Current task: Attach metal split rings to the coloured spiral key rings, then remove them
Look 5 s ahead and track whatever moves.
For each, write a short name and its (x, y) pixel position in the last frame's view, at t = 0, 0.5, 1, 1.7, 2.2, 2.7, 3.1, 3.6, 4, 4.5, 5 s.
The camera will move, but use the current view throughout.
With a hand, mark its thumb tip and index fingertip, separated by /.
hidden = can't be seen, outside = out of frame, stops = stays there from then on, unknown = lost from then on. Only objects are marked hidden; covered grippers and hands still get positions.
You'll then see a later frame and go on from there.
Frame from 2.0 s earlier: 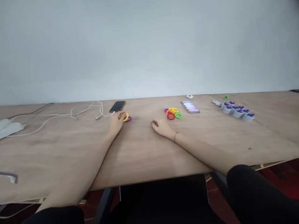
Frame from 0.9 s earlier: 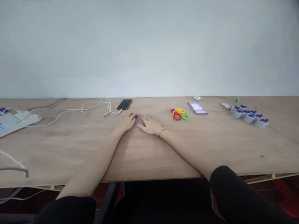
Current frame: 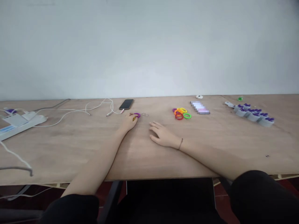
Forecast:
green spiral key ring: (187, 116) (187, 116) (188, 116) (169, 120) (167, 122) (168, 126) (170, 128) (168, 131) (169, 132) stops
left hand: (137, 117)/(138, 116) (143, 118)/(145, 114) (159, 129)/(164, 128) (170, 125)/(171, 122) (168, 124)/(171, 124) (169, 127)/(170, 126) (167, 123)/(167, 124) (169, 124)/(169, 123) (169, 125)/(169, 124) (171, 126)/(172, 123) (172, 126)/(172, 125)
right hand: (151, 137)/(148, 131) (189, 118)/(185, 117) (190, 118)/(189, 119) (173, 126)/(169, 124) (171, 128)/(168, 123) (173, 127)/(168, 125) (172, 126)/(172, 126) (171, 127)/(170, 128) (172, 127)/(170, 127) stops

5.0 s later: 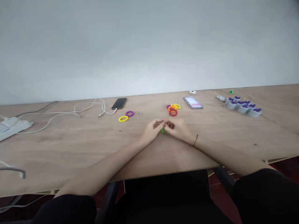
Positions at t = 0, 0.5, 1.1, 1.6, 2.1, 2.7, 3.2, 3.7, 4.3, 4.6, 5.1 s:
green spiral key ring: (163, 131) hidden hidden (163, 126) (171, 126) (169, 127) (171, 123) (173, 123) (171, 125) (171, 125) (172, 123)
left hand: (165, 123)/(165, 123) (162, 126)/(164, 124) (161, 127)/(164, 123) (161, 124)/(161, 125) (165, 129)/(164, 130) (163, 131)/(163, 132) (162, 129)/(162, 130) (162, 128)/(161, 129) stops
right hand: (167, 126)/(164, 126) (165, 127)/(165, 127) (165, 129)/(163, 129) (166, 123)/(165, 123) (166, 121)/(170, 129) (167, 123)/(168, 125) (167, 124)/(166, 127) (167, 123)/(166, 127) (169, 126)/(164, 125) stops

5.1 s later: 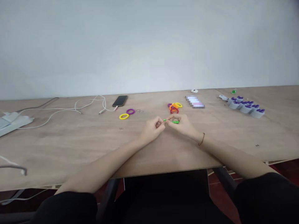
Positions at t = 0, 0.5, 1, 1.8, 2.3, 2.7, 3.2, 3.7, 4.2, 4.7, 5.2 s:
green spiral key ring: (173, 121) (172, 124) (171, 123) (172, 127) (172, 120) (171, 120) (172, 124) (172, 123) (172, 121) (167, 122) (164, 125)
left hand: (163, 124)/(162, 127) (163, 123)/(162, 126) (165, 121)/(166, 119) (166, 124)/(165, 123) (166, 126)/(167, 121) (166, 124)/(166, 119) (168, 130)/(166, 124) (166, 127)/(166, 126) (167, 126)/(166, 125) (164, 122)/(165, 120) (164, 121)/(166, 119)

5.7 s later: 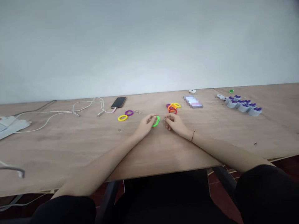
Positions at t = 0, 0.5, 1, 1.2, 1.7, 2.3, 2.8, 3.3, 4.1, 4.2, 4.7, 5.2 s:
green spiral key ring: (156, 121) (122, 112) stops
red spiral key ring: (173, 111) (173, 111) (173, 111) (173, 111) (171, 112) (164, 116) (156, 123) (158, 125) (161, 123) (162, 123) (160, 123) (159, 120)
metal split ring: (164, 119) (145, 111) (138, 111) stops
left hand: (156, 116)/(158, 116) (120, 109)/(122, 110) (124, 111)/(125, 110) (123, 110)/(125, 107) (156, 126)/(160, 125) (158, 124)/(159, 117) (157, 120)/(158, 121) (157, 121)/(159, 119) (162, 122)/(161, 121) (162, 122)/(160, 120) (161, 122)/(160, 121) (159, 122)/(159, 121)
right hand: (165, 119)/(164, 119) (146, 113)/(144, 114) (140, 111)/(140, 112) (140, 110)/(141, 113) (172, 116)/(171, 114) (165, 117)/(162, 117) (162, 122)/(158, 120) (162, 125)/(158, 124) (165, 121)/(161, 122) (165, 122)/(160, 122) (163, 124)/(162, 126) (162, 123)/(162, 125)

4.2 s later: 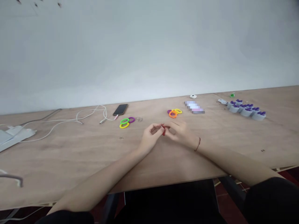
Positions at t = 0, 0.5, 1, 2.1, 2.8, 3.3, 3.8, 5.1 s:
red spiral key ring: (164, 130) (162, 130) (161, 127) (167, 136) (168, 132) (167, 129) stops
left hand: (164, 129)/(163, 127) (164, 129)/(162, 127) (161, 128)/(161, 128) (162, 132)/(161, 136) (161, 136)/(160, 140) (160, 132)/(160, 135) (159, 131)/(160, 133) (161, 133)/(161, 136)
right hand: (167, 129)/(163, 128) (165, 131)/(165, 133) (165, 130)/(164, 132) (165, 122)/(162, 131) (163, 130)/(165, 135) (164, 130)/(162, 131) (163, 130)/(160, 131) (165, 129)/(163, 135)

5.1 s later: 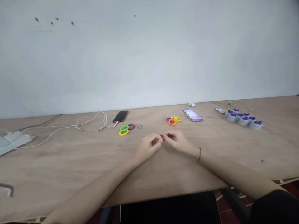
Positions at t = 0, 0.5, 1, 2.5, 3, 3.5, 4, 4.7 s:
red spiral key ring: (167, 136) (165, 138) (163, 137) (160, 134) (160, 132) (161, 132) (162, 132) (169, 142)
left hand: (161, 141)/(161, 144) (161, 136)/(162, 141) (160, 134)/(162, 137) (162, 137)/(162, 140) (162, 134)/(162, 137) (164, 133)/(163, 138) (162, 134)/(163, 137) (162, 142)/(161, 146)
right hand: (165, 137)/(163, 143) (165, 132)/(163, 134) (164, 139)/(162, 139) (164, 139)/(164, 141) (164, 136)/(164, 139) (165, 136)/(163, 138) (165, 137)/(165, 140) (165, 129)/(167, 143)

